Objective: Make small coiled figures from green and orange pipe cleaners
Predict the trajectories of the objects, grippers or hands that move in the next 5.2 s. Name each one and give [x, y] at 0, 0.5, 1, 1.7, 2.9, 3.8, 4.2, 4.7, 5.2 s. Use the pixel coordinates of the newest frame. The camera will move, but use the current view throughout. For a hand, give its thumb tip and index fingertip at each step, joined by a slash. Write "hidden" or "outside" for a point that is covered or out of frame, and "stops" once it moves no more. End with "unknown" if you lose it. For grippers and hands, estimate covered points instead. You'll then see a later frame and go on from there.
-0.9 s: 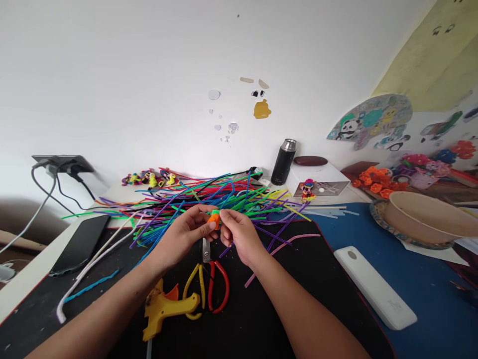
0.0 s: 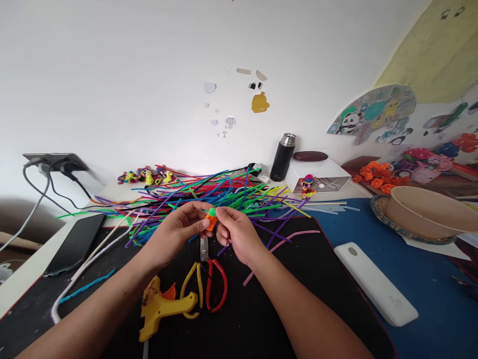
left hand: [214, 219]/[213, 212] [221, 229]/[218, 214] [218, 227]/[218, 211] [215, 224]/[217, 216] [201, 215]/[203, 210] [200, 219]/[204, 214] [199, 219]/[204, 216] [199, 219]/[204, 217] [201, 217]/[207, 210]
right hand: [216, 207]/[215, 220] [211, 211]/[212, 220] [216, 205]/[216, 222] [213, 207]/[211, 218] [203, 217]/[203, 232] [200, 220]/[209, 238] [200, 221]/[210, 240] [201, 221]/[211, 241] [202, 219]/[208, 237]

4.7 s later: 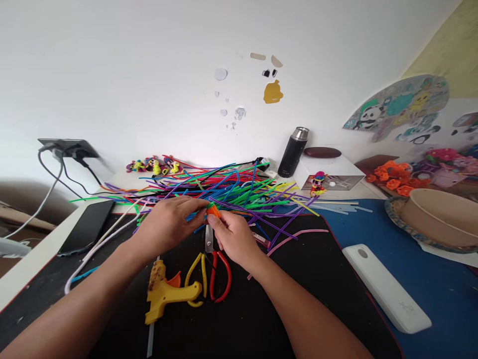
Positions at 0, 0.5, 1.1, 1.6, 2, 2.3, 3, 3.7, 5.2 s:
left hand: [205, 210]/[210, 209] [207, 209]/[214, 202] [204, 210]/[210, 205] [205, 211]/[208, 208] [205, 212]/[209, 207] [203, 213]/[208, 210] [209, 208]/[211, 206] [210, 210]/[212, 201] [209, 201]/[210, 205]
right hand: [207, 213]/[217, 233] [208, 211]/[213, 229] [206, 215]/[215, 231] [206, 215]/[216, 234] [207, 216]/[214, 232] [206, 219]/[217, 232] [205, 217]/[218, 232] [207, 211]/[206, 223] [221, 198]/[222, 209]

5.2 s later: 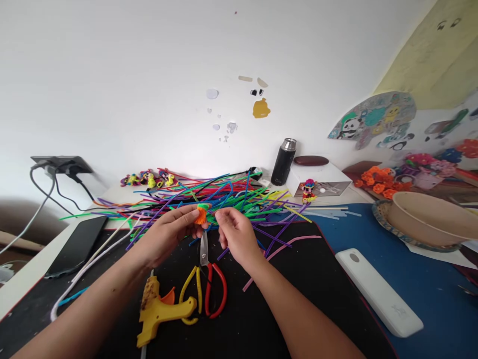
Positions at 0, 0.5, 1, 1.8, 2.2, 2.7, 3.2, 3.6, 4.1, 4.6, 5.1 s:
orange and green coiled pipe cleaner figure: [201, 214] [208, 220] [208, 218] [209, 224] [208, 225] [211, 224] [210, 225] [211, 224] [211, 225] [201, 217] [199, 216]
left hand: [203, 213]/[204, 217] [212, 219]/[216, 211] [213, 222]/[214, 213] [211, 222]/[218, 212] [212, 223]/[218, 216] [215, 223]/[222, 215] [213, 223]/[220, 217] [215, 221]/[221, 216] [215, 222]/[220, 217] [202, 212]/[210, 211] [201, 213]/[208, 210]

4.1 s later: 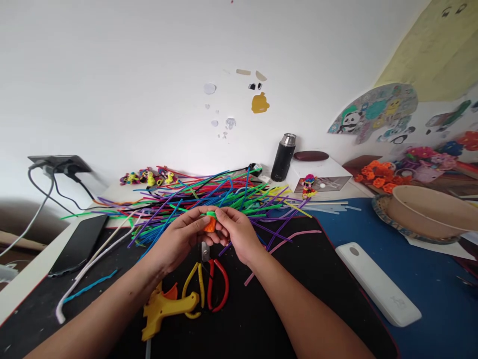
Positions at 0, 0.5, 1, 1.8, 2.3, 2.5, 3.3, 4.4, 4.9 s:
orange and green coiled pipe cleaner figure: [211, 221] [201, 214] [199, 213] [209, 221] stops
left hand: [215, 218]/[220, 214] [202, 209]/[210, 207] [200, 209]/[207, 207] [213, 214]/[208, 223] [210, 211]/[207, 219] [211, 213]/[208, 221] [210, 221]/[213, 217] [212, 223]/[209, 222] [211, 219]/[209, 219]
right hand: [215, 208]/[215, 221] [220, 202]/[216, 215] [220, 203]/[219, 217] [217, 206]/[217, 222] [217, 206]/[220, 226] [216, 207]/[216, 226] [222, 202]/[225, 226] [219, 205]/[222, 229] [218, 207]/[219, 223]

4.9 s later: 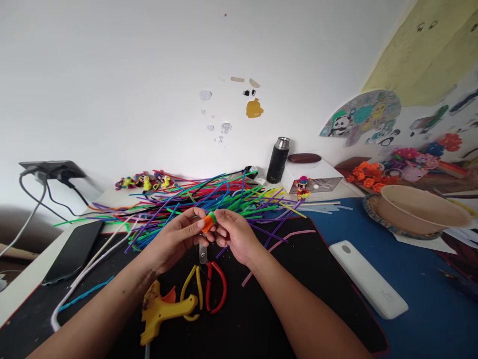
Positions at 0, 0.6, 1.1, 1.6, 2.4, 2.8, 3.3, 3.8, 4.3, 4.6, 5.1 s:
orange and green coiled pipe cleaner figure: [209, 221] [160, 192] [117, 178] [176, 197] [170, 196] [152, 189] [148, 188] [163, 193] [188, 208] [182, 210] [193, 240]
green pipe cleaner: hidden hidden hidden hidden hidden hidden hidden hidden [213, 208] [198, 238] [208, 231]
left hand: [208, 222]/[206, 222] [165, 188]/[161, 193] [118, 175]/[119, 179] [176, 194]/[171, 197] [170, 192]/[169, 197] [149, 184]/[155, 192] [143, 183]/[152, 192] [159, 186]/[164, 196] [190, 203]/[193, 206] [181, 203]/[191, 208] [201, 226]/[213, 227]
right hand: [215, 210]/[216, 226] [230, 196]/[231, 210] [237, 192]/[242, 211] [230, 199]/[228, 205] [231, 214]/[227, 211] [229, 212]/[229, 212] [235, 211]/[234, 211] [281, 193]/[281, 196] [214, 226]/[225, 229] [198, 277]/[209, 273] [192, 269]/[207, 268]

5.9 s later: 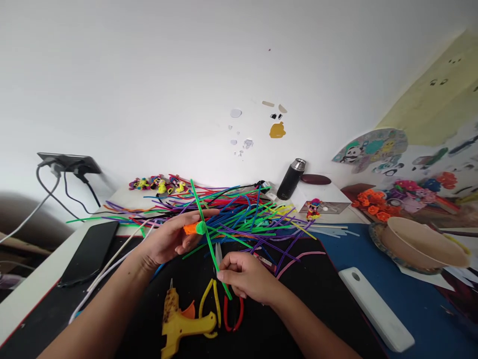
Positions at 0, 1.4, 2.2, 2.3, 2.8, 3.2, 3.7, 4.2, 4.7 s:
orange and green coiled pipe cleaner figure: [195, 229] [168, 199] [191, 218] [193, 220] [190, 234] [205, 249] [214, 259] stops
green pipe cleaner: [208, 237] [192, 204] [199, 226] [202, 231] [205, 250] [213, 259] [221, 268] stops
yellow hot glue gun: [179, 325] [175, 325] [221, 257] [239, 248] [260, 233] [263, 231] [253, 237] stops
left hand: [202, 215]/[216, 214] [166, 194]/[169, 195] [194, 205]/[201, 213] [197, 207]/[203, 219] [198, 216]/[202, 236] [217, 233]/[213, 253] [227, 246]/[222, 264] stops
right hand: [212, 278]/[223, 276] outside/[181, 316] [234, 260]/[216, 265] [242, 255]/[221, 260] [256, 230]/[241, 243] [261, 228]/[244, 242] [248, 238]/[241, 255] [245, 238]/[240, 258] [246, 240]/[242, 259]

